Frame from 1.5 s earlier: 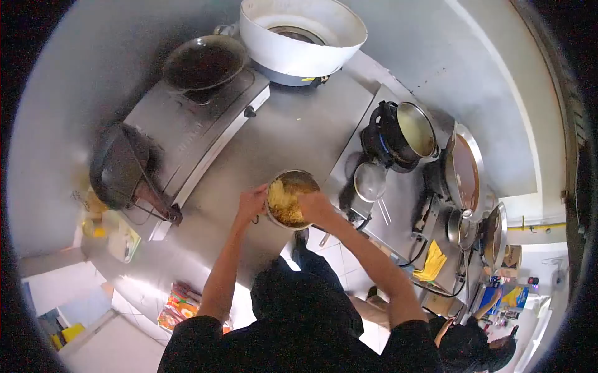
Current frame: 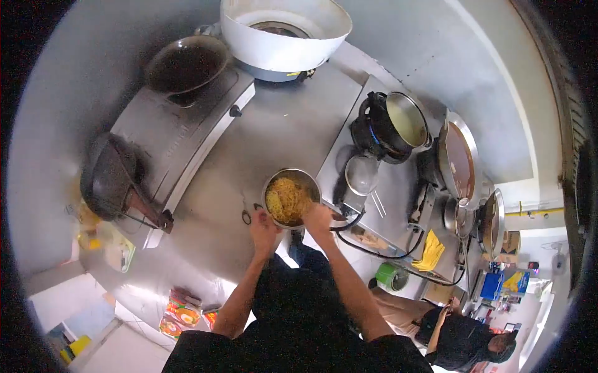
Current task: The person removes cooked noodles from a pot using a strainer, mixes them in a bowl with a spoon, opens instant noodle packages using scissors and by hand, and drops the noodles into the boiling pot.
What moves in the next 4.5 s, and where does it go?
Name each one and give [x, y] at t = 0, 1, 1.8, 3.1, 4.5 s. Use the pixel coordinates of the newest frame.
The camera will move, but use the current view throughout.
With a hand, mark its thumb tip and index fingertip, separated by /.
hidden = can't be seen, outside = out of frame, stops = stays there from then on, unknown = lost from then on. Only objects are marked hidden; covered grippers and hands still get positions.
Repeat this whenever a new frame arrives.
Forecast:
metal spoon: [302, 201] [297, 216] [305, 212] [298, 209] [305, 203]
left hand: [270, 216]/[265, 210] [267, 211]/[262, 204] [264, 209]/[261, 202] [268, 209]/[256, 196] [263, 204]/[257, 190]
right hand: [308, 213]/[310, 212] [294, 225]/[297, 224] [312, 213]/[314, 213] [302, 223]/[302, 217] [310, 209]/[313, 210]

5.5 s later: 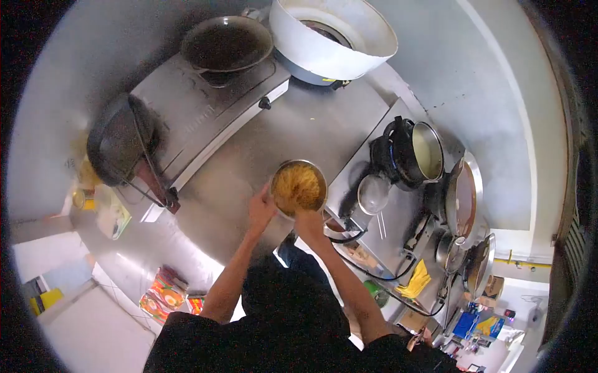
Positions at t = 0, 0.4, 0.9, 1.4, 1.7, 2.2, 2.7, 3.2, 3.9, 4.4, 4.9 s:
metal bowl of noodles: [299, 189] [297, 192] [302, 186] [297, 190] [295, 190] [294, 193] [293, 192] [294, 183] [287, 193] [293, 178] [295, 180]
metal spoon: [299, 205] [298, 209] [317, 209] [316, 205] [303, 211] [315, 205] [300, 193] [302, 196] [300, 200] [318, 189] [301, 197]
left hand: [272, 197]/[269, 185] [267, 193]/[267, 188] [228, 223]/[222, 210] [269, 197]/[269, 198] [266, 191]/[264, 188] [265, 181]/[267, 175] [273, 169]/[275, 165] [267, 193]/[265, 188] [265, 172]/[266, 168] [264, 185]/[264, 180] [265, 190]/[266, 187]
right hand: [300, 217]/[303, 215] [298, 219]/[302, 217] [324, 205]/[326, 206] [319, 201]/[322, 201] [305, 222]/[308, 221] [318, 197]/[320, 200] [300, 203]/[303, 199] [305, 210]/[308, 210] [308, 212]/[308, 207] [320, 199]/[326, 201] [311, 197]/[311, 203]

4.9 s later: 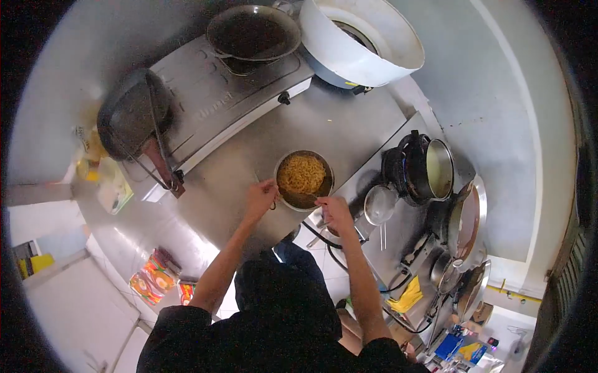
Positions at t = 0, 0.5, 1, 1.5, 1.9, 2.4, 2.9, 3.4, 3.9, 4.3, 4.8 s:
metal spoon: [308, 198] [318, 195] [308, 201] [307, 199] [295, 190] [320, 194] [304, 196] [305, 206] [311, 199] [326, 194] [306, 192]
left hand: [273, 186]/[274, 182] [274, 181]/[273, 180] [274, 178]/[273, 176] [277, 180]/[275, 169] [277, 190]/[273, 180] [278, 192]/[275, 182] [274, 188]/[272, 185] [273, 189]/[271, 183] [275, 189]/[276, 188] [274, 187]/[275, 186] [278, 189]/[280, 189]
right hand: [318, 199]/[317, 205] [324, 204]/[327, 206] [308, 209]/[311, 212] [310, 209]/[314, 211] [299, 196]/[300, 197] [322, 193]/[323, 197] [307, 202]/[310, 205] [308, 213]/[310, 213] [308, 206]/[311, 206] [325, 211]/[327, 213] [300, 206]/[303, 206]

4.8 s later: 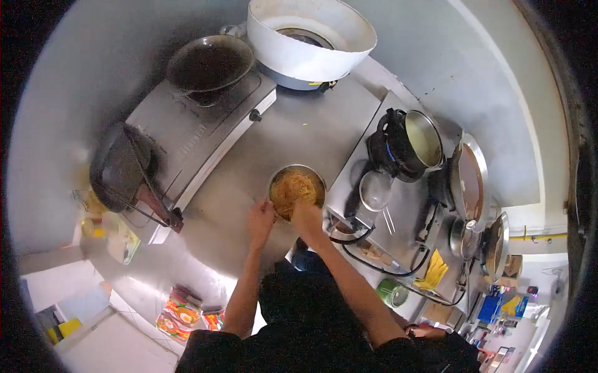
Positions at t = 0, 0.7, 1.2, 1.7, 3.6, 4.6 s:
metal bowl of noodles: [297, 193] [298, 192] [298, 195] [296, 192] [289, 209] [289, 209]
metal spoon: [299, 198] [309, 191] [323, 197] [303, 212] hidden hidden
left hand: [271, 202]/[273, 202] [271, 204]/[271, 204] [273, 205]/[270, 202] [272, 205]/[267, 202] [316, 327]/[319, 316] unknown
right hand: [297, 213]/[299, 212] [312, 201]/[315, 200] [325, 209]/[328, 209] [301, 222]/[304, 223] [308, 340]/[311, 336] outside

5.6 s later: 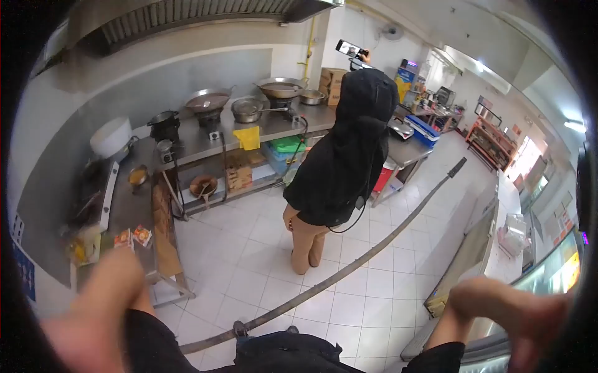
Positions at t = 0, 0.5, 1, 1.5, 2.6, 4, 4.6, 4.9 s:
instant noodle packet: [142, 236] [142, 236] [142, 236] [142, 236] [142, 236] [138, 231] [137, 228] [127, 211]
left hand: outside [236, 283]/[235, 280] [239, 274]/[239, 271] [235, 276]/[237, 274] [236, 278]/[237, 277] [146, 232]/[139, 224] [140, 221]/[132, 218] [122, 202]/[114, 204]

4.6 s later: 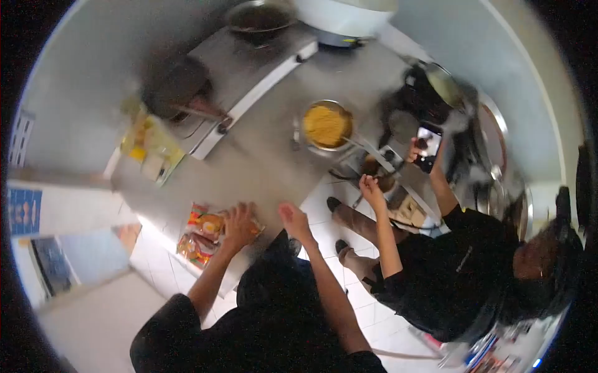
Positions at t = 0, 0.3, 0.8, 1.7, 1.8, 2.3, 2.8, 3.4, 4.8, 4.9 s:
instant noodle packet: [247, 225] [225, 209] [237, 341] [275, 352] [273, 353] [327, 302] [446, 227] [463, 216] [404, 159] [407, 162]
left hand: [258, 229]/[251, 205] [245, 216]/[230, 198] [233, 283]/[236, 276] [271, 324]/[275, 310] [263, 313]/[272, 309] [300, 294]/[299, 285] [368, 242]/[379, 235] [393, 210]/[396, 194] [372, 190]/[371, 175] [377, 189]/[377, 182]
right hand: [281, 210]/[284, 205] [262, 218]/[265, 210] [255, 310]/[252, 297] [279, 315]/[281, 311] [280, 317]/[280, 313] [313, 292]/[315, 290] [397, 243]/[396, 233] [383, 214]/[382, 212] [386, 196]/[382, 193] [386, 199]/[382, 192]

